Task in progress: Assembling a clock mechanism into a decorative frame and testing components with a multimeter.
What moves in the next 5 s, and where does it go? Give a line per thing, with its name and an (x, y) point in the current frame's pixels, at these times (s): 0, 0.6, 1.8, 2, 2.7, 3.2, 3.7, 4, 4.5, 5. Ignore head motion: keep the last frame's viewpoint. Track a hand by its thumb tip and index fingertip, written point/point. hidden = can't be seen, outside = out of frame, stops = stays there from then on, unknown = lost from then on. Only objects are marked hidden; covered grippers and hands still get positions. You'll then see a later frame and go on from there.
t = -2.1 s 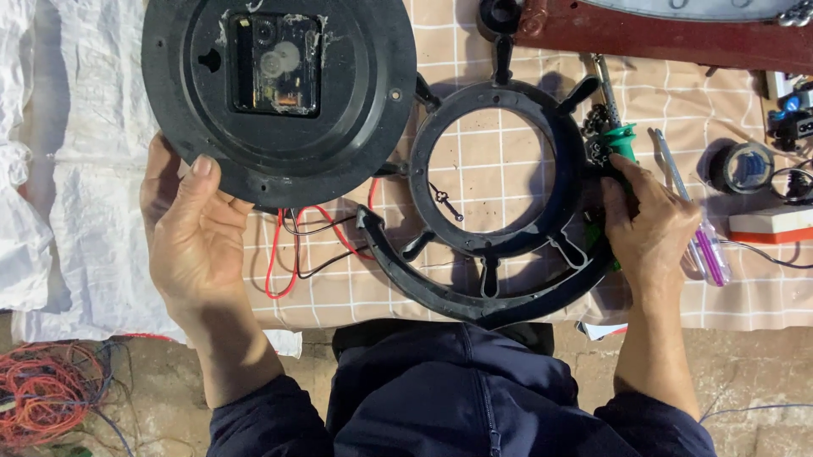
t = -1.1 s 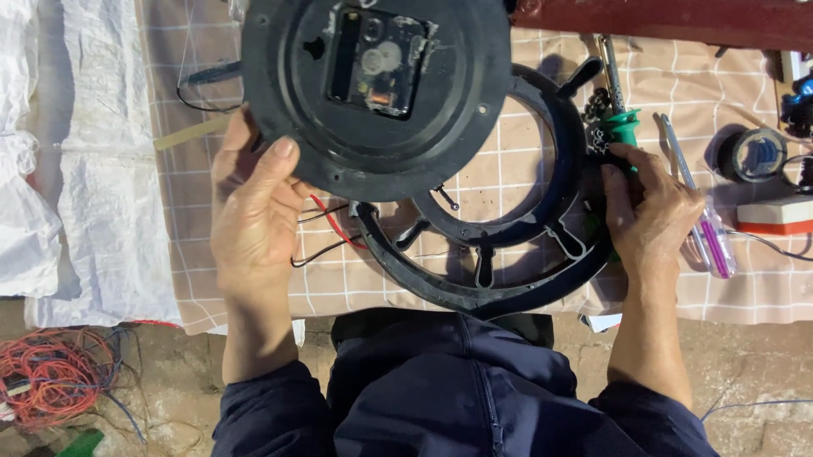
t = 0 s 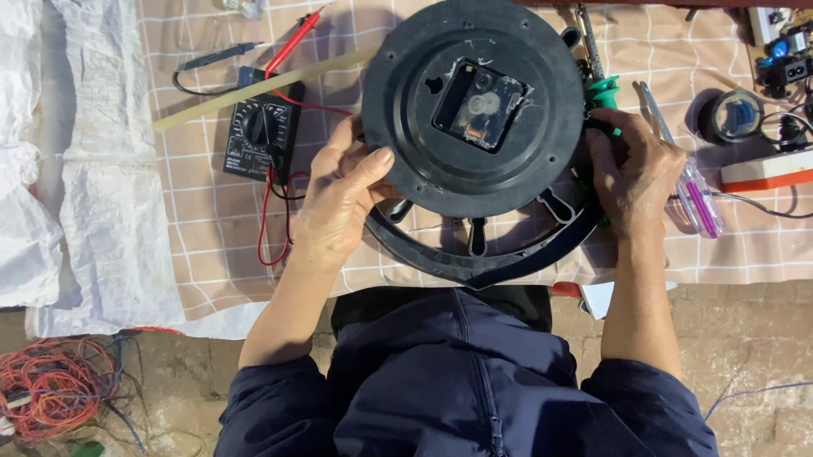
round black clock body with white dial: (474, 107) (461, 104) (440, 103) (457, 118) (498, 157) (458, 181) (356, 138) (339, 124) (320, 116) (304, 115)
black ship-wheel and anchor frame: (483, 159) (483, 159) (483, 159) (483, 159) (483, 159) (483, 159) (483, 159) (483, 159) (475, 137) (475, 147)
left hand: (389, 153)/(383, 112) (382, 159)/(378, 118) (367, 166)/(354, 119) (381, 175)/(367, 124) (415, 208)/(412, 164) (384, 223)/(366, 171) (300, 201)/(295, 159) (286, 186)/(281, 136) (272, 181)/(262, 134) (258, 187)/(245, 141)
right hand: (597, 133)/(595, 117) (700, 111)/(683, 128) (647, 188)/(631, 189) (620, 190)/(607, 185) (597, 184)/(590, 174) (591, 205)/(588, 191) (653, 177)/(645, 164) (601, 139)/(612, 102) (592, 148)/(598, 127) (595, 172)/(596, 149)

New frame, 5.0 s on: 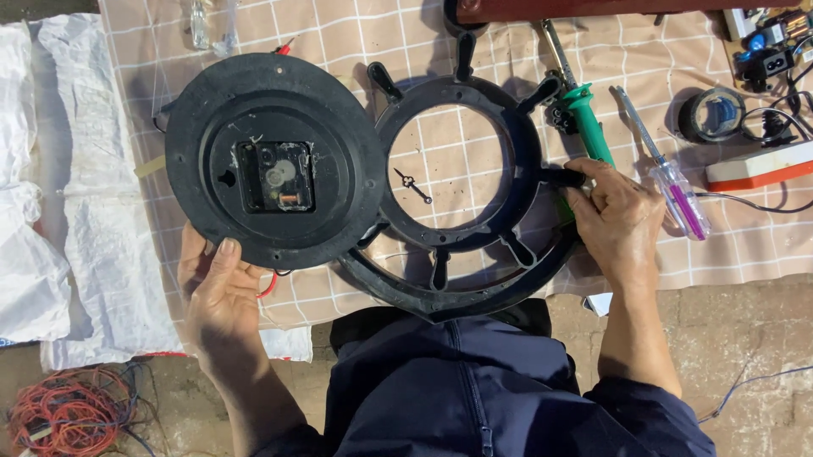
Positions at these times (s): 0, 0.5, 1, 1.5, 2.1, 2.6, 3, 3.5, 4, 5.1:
round black clock body with white dial: (274, 164) (355, 162) (439, 172) (456, 174) (454, 187) (455, 173) (454, 167) stops
left hand: (234, 241)/(219, 195) (299, 224)/(295, 182) (364, 216)/(353, 171) (384, 201)/(375, 165) (382, 221)/(363, 168) (385, 197)/(373, 140) (385, 190)/(374, 128) (388, 185)/(374, 125) (389, 186)/(374, 131) (413, 133)/(391, 82)
right hand: (575, 189)/(573, 166) (576, 177)/(586, 154) (539, 185)/(548, 172) (539, 181)/(550, 192) (532, 193)/(549, 200) (532, 180)/(551, 183) (531, 170)/(551, 175) (536, 163)/(557, 166) (533, 162)/(555, 169) (527, 221)/(550, 138)

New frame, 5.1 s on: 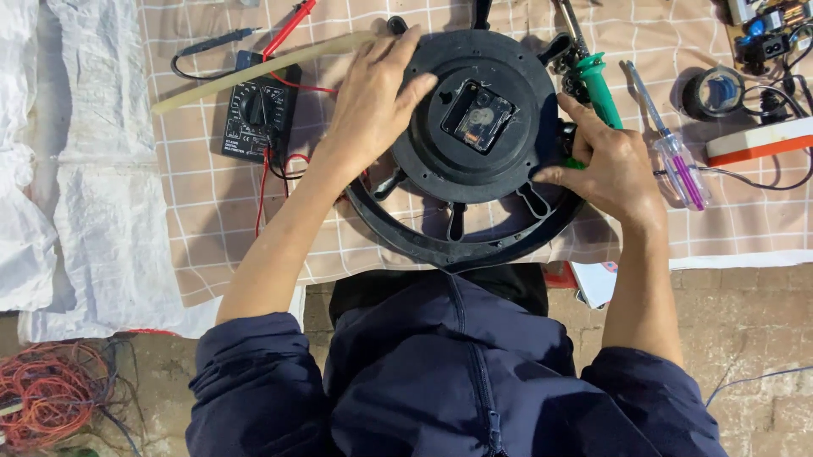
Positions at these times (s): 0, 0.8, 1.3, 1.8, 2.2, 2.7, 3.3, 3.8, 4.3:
round black clock body with white dial: (473, 117) (473, 114) (477, 113) (482, 107) (481, 108) (496, 105) (677, 103) (690, 128) (697, 136)
left hand: (433, 80)/(417, 28) (405, 68)/(407, 59) (409, 69)/(409, 57) (408, 69)/(408, 55) (408, 71)/(407, 55) (397, 67)/(402, 52) (396, 181)/(438, 189) (437, 233)/(448, 188) (437, 214)/(425, 184)
right hand: (538, 176)/(564, 95) (542, 171)/(567, 93) (544, 166)/(583, 153) (571, 121)/(567, 132) (563, 112)/(575, 139) (584, 111)/(605, 135) (757, 149)/(764, 183) (762, 190)/(768, 229) (766, 213)/(757, 234)

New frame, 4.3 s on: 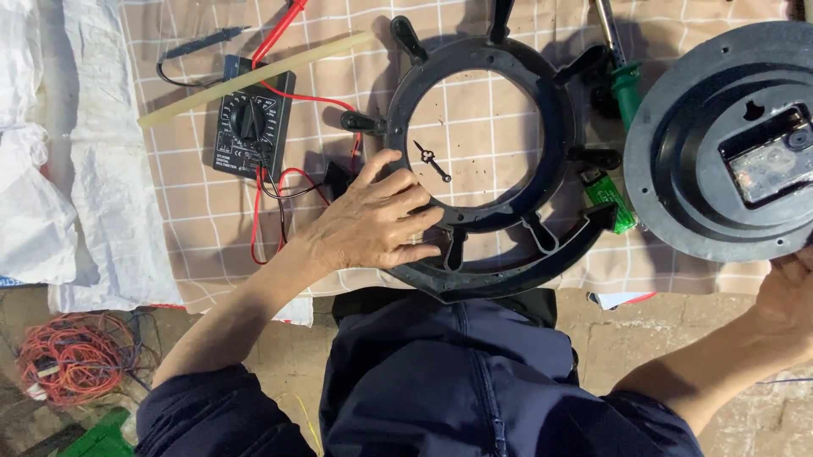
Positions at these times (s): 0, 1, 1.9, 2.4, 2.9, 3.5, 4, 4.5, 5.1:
round black clock body with white dial: (752, 143) (774, 150) (728, 161) (698, 168) (726, 171) (726, 177) (742, 176) stops
small black clock pointer: (432, 161) (432, 161) (432, 161) (432, 161) (432, 161) hidden hidden (320, 8) (311, 23)
left hand: (445, 250)/(434, 215) (446, 249)/(434, 219) (529, 238)/(523, 179) (534, 243)/(508, 183) (434, 143)/(438, 145) (420, 155)/(423, 169) (405, 68)/(407, 82) (304, 12)/(311, 14) (393, 164)/(395, 157)
right hand: outside/(806, 261) outside outside/(811, 242) (800, 227)/(788, 258) outside/(803, 245) outside outside outside outside/(809, 266)

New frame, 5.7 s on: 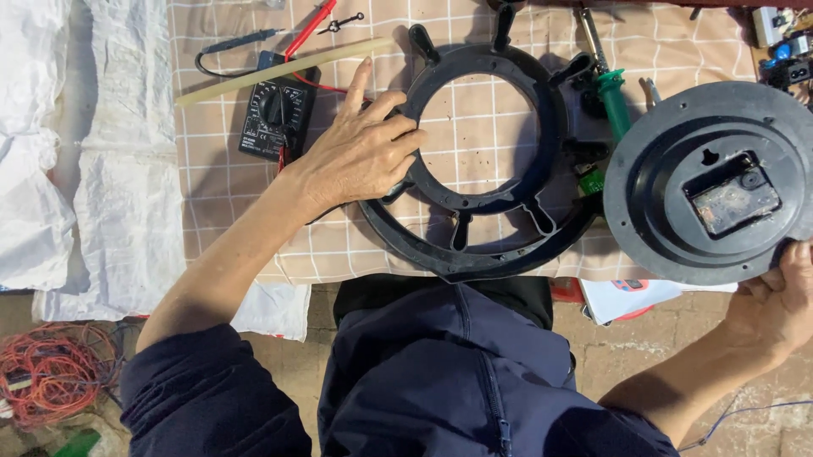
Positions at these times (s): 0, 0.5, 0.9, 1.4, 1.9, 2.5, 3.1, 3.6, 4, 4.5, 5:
round black clock body with white dial: (723, 185) (662, 178) (618, 181) (563, 179) (540, 179) (530, 206) (510, 118) (492, 125) (493, 136) (506, 147) (512, 166)
left hand: (413, 147)/(413, 141) (419, 154)/(422, 144) (419, 159)/(416, 150) (411, 163)/(396, 153) (418, 149)/(470, 144) (505, 235)/(532, 241) (463, 146)/(451, 140) (446, 144)/(454, 103) (446, 158)/(451, 118) (451, 168)/(455, 142) (463, 187)/(487, 147)
right hand: (796, 246)/(789, 275) (756, 223)/(754, 236) (718, 213)/(714, 236) (663, 198)/(667, 223) (642, 193)/(647, 218) (628, 189)/(632, 213) (634, 120)/(617, 153) (635, 137)/(607, 179) (633, 150)/(606, 187) (628, 139)/(606, 177) (620, 143)/(600, 178)

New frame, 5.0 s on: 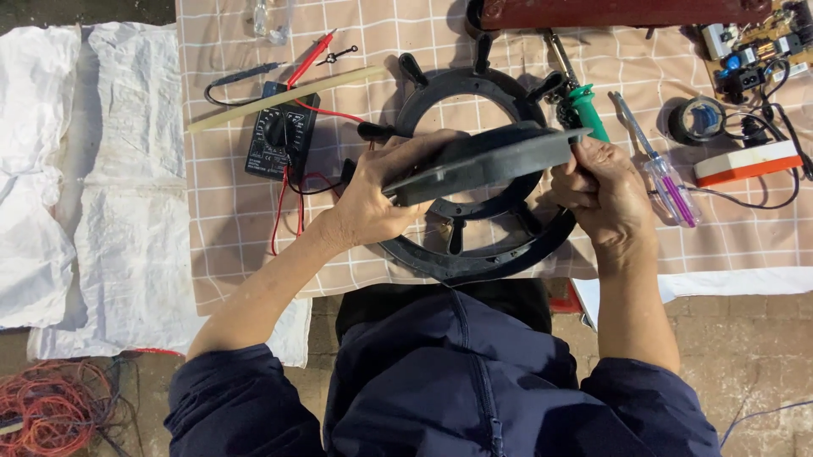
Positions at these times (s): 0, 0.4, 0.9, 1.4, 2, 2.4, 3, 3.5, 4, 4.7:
round black clock body with white dial: (485, 163) (470, 177) (454, 148) (419, 118) (385, 116) (387, 116) (405, 108) (427, 107) (456, 119) (470, 131)
left hand: (441, 180)/(458, 140) (434, 184)/(450, 145) (413, 174)/(410, 149) (399, 144)/(374, 120) (342, 146)/(345, 105) (347, 148)/(343, 106) (363, 146)/(343, 130) (381, 135)/(380, 100) (419, 148)/(419, 103) (455, 133)/(484, 146)
right hand: (580, 139)/(567, 171) (569, 147)/(551, 174) (580, 134)/(544, 149) (572, 175)/(536, 122) (657, 135)/(654, 160) (647, 100)/(647, 89) (625, 93)/(626, 84) (636, 89)/(632, 82) (626, 88)/(628, 83) (628, 90)/(631, 84)

